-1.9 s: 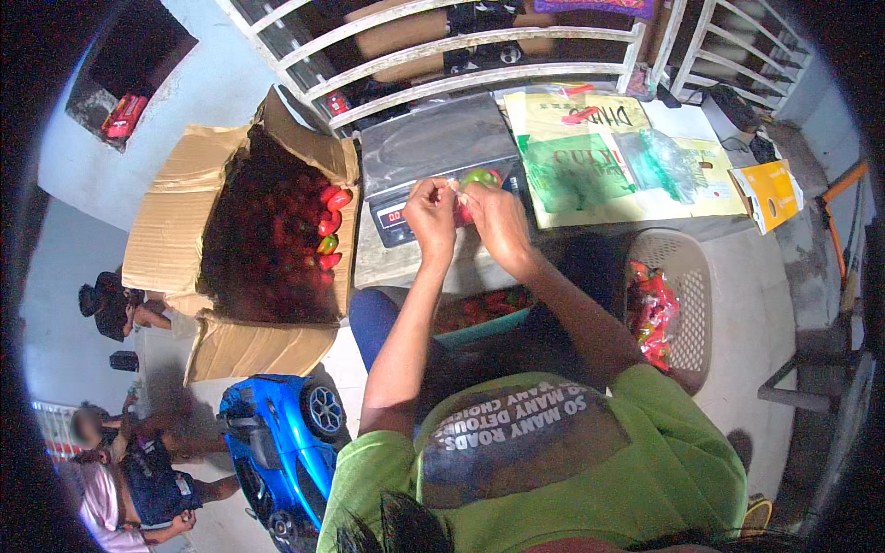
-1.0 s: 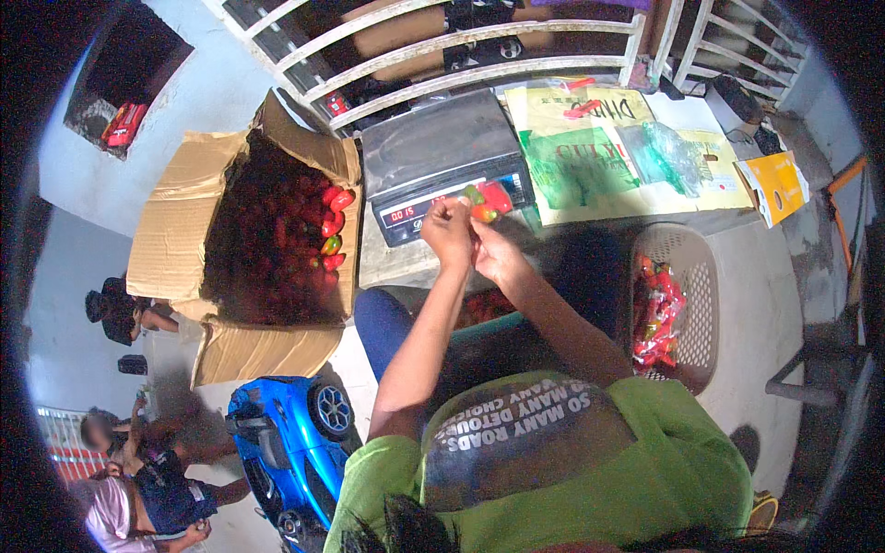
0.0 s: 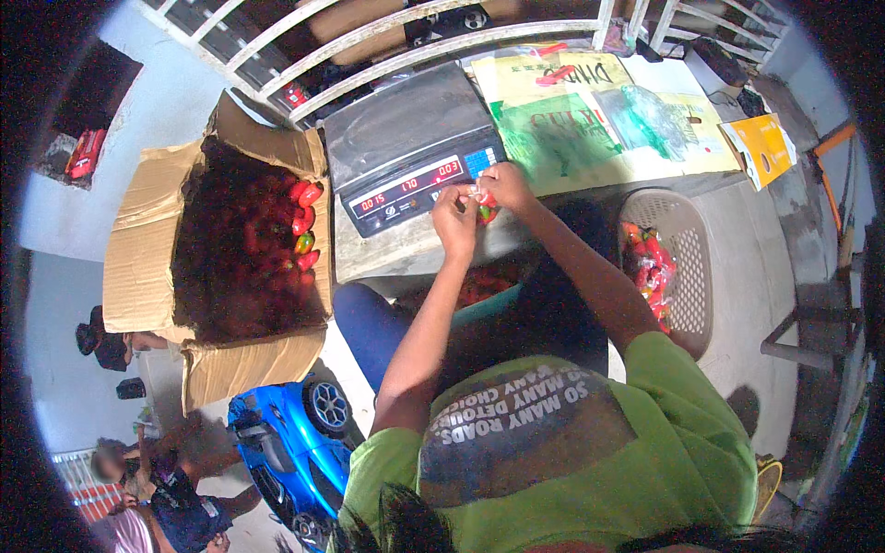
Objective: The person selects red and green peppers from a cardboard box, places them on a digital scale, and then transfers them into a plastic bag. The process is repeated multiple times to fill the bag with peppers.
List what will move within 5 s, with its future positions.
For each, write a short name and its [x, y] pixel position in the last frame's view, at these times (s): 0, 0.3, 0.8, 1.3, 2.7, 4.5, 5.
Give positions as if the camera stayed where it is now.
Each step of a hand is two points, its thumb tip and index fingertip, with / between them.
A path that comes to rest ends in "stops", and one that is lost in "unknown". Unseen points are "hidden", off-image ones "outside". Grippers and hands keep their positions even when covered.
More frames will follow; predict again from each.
small filled bag of peppers: [485, 206] [479, 206] [479, 207] [467, 211] [483, 207] [460, 214] [459, 238]
left hand: [475, 194]/[469, 192] [472, 202]/[466, 200] [471, 205]/[466, 202] [472, 217]/[468, 201] [466, 198]/[463, 198] [462, 215]/[461, 204] [452, 222]/[453, 217]
right hand: [476, 183]/[480, 188] [474, 195]/[478, 198] [478, 192]/[479, 194] [474, 199]/[476, 195] [475, 192]/[477, 186] [467, 204]/[470, 207] [461, 204]/[464, 207]

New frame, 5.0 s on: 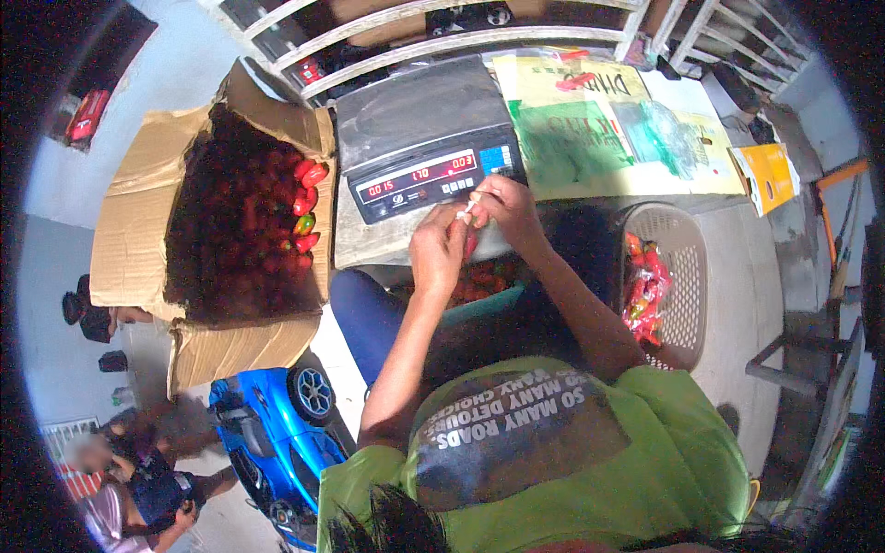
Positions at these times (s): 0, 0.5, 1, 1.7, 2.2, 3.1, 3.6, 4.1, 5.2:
small filled bag of peppers: [469, 232] [484, 263] [580, 271] [638, 242] hidden hidden hidden hidden hidden
clear plastic bag: hidden hidden hidden hidden hidden [620, 124] [611, 117] [630, 104] [440, 146]
left hand: [463, 215]/[465, 210] [485, 242]/[486, 237] [566, 262]/[576, 248] [489, 258]/[496, 249] [447, 270]/[451, 259] [436, 263]/[441, 251] [432, 263]/[434, 255] [428, 245]/[431, 238] [385, 109]/[394, 127]
right hand: [474, 197]/[475, 201] [490, 239]/[498, 237] [591, 250]/[583, 252] [661, 232]/[665, 232] [621, 140]/[627, 131] [629, 126]/[632, 126] [613, 129]/[618, 122] [641, 59]/[644, 65] [472, 114]/[455, 112]

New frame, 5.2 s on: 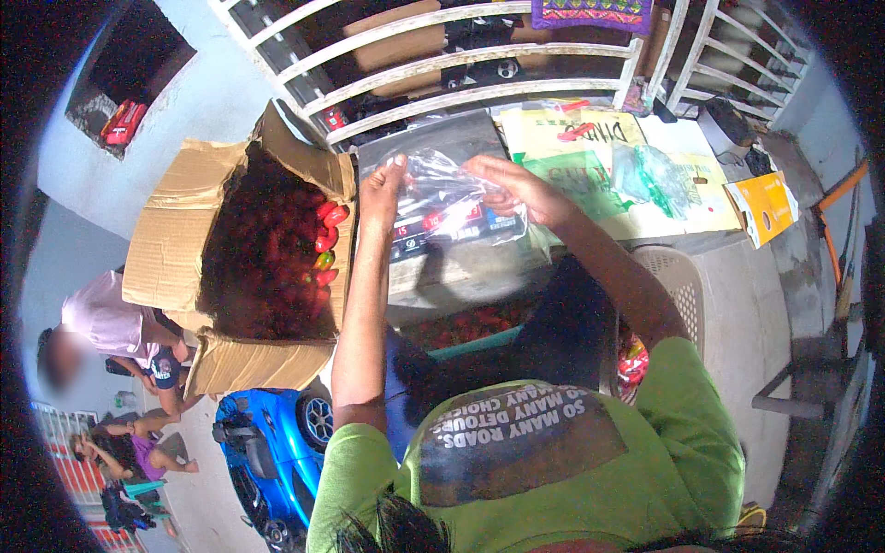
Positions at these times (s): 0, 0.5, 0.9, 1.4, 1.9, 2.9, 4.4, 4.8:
clear plastic bag: [449, 198] [425, 183] [406, 214] [416, 242] [432, 240] [418, 246] [420, 251] [432, 254]
left hand: [404, 162]/[411, 178] [370, 169]/[380, 191] [362, 175]/[377, 179] [397, 187]/[408, 196] [399, 211]/[404, 223] [380, 206]/[391, 214] [393, 203]/[393, 228] [411, 209]/[416, 221]
right hand: [476, 170]/[463, 168] [492, 181]/[488, 175] [639, 133]/[647, 134] [458, 155]/[452, 120] [426, 204]/[432, 215] [430, 213]/[430, 219] [413, 212]/[423, 223] [429, 208]/[428, 214]

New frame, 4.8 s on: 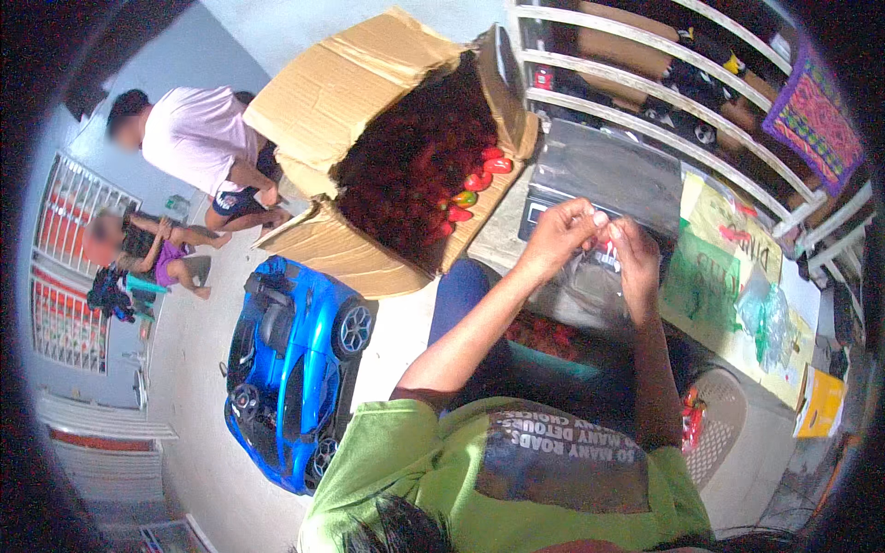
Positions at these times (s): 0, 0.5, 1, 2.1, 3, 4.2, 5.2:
clear plastic bag: [592, 270] [595, 287] [585, 288] [594, 315] [572, 319] [563, 338] [571, 335]
left hand: [603, 219]/[598, 232] [608, 245]/[600, 248] [576, 224]/[585, 232] [586, 274]/[594, 281] [550, 259]/[550, 261] [418, 171]/[408, 177] [450, 160]/[435, 160]
right hand: [615, 227]/[608, 231] [644, 218]/[630, 222] [628, 250]/[616, 257] [604, 316]/[595, 319] [592, 330]/[592, 332] [568, 340]/[565, 337] [578, 340]/[578, 341]

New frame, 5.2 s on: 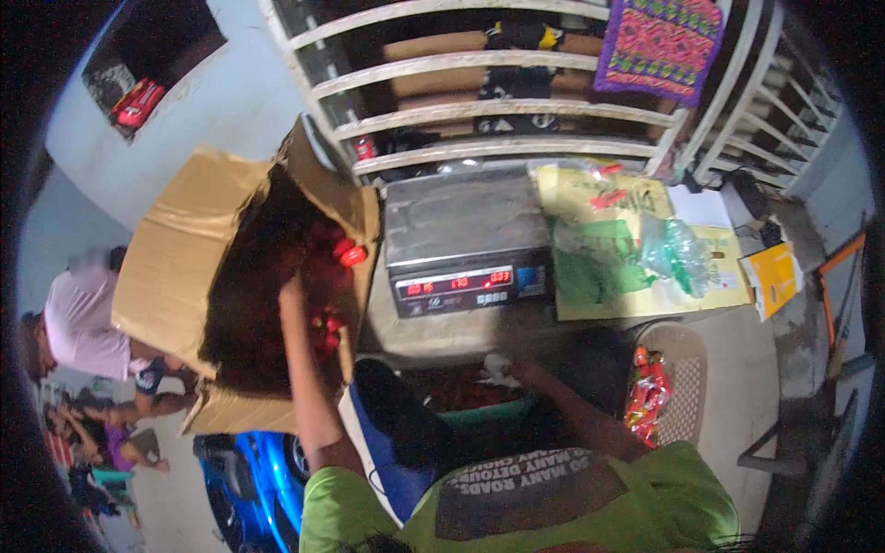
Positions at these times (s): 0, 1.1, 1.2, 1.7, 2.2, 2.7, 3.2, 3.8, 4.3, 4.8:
clear plastic bag: [498, 369] [597, 244] [608, 251] [583, 209] [623, 240] [562, 311] [528, 372] [522, 373] [520, 375] [511, 384]
small red pepper: hidden hidden hidden hidden hidden hidden hidden [395, 241] [430, 210] [441, 209]
plump red pepper: hidden hidden hidden hidden hidden hidden hidden [380, 221] [418, 201] [430, 203]
left hand: [306, 270]/[294, 275] [472, 229]/[451, 194] [477, 231]/[460, 194] [452, 303]/[440, 277] [446, 329]/[438, 306] [324, 307]/[295, 307] [324, 308]/[325, 300] [407, 247]/[389, 222] [423, 199]/[417, 188] [377, 326]/[379, 316]
right hand: [506, 370]/[508, 369] [608, 256]/[606, 256] [624, 219]/[623, 220] [605, 202]/[612, 202] [628, 191]/[644, 192] [574, 273]/[572, 268] [521, 339]/[522, 337] [515, 341]/[517, 340] [509, 341]/[511, 340] [496, 361]/[499, 358]

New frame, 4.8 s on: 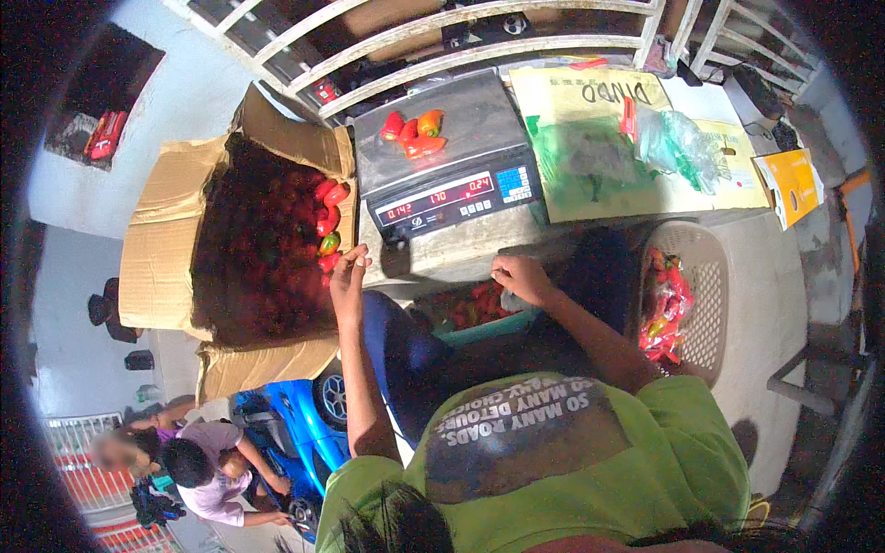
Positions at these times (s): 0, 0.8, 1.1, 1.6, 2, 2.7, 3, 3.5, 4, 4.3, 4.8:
left hand: [361, 255]/[364, 247] [398, 119]/[393, 116] [399, 125]/[387, 119] [395, 141]/[387, 133] [409, 118]/[393, 115] [304, 235]/[294, 230] [309, 232]/[299, 224] [298, 242]/[291, 241] [302, 249]/[293, 245] [308, 240]/[301, 229] [334, 229]/[325, 220]

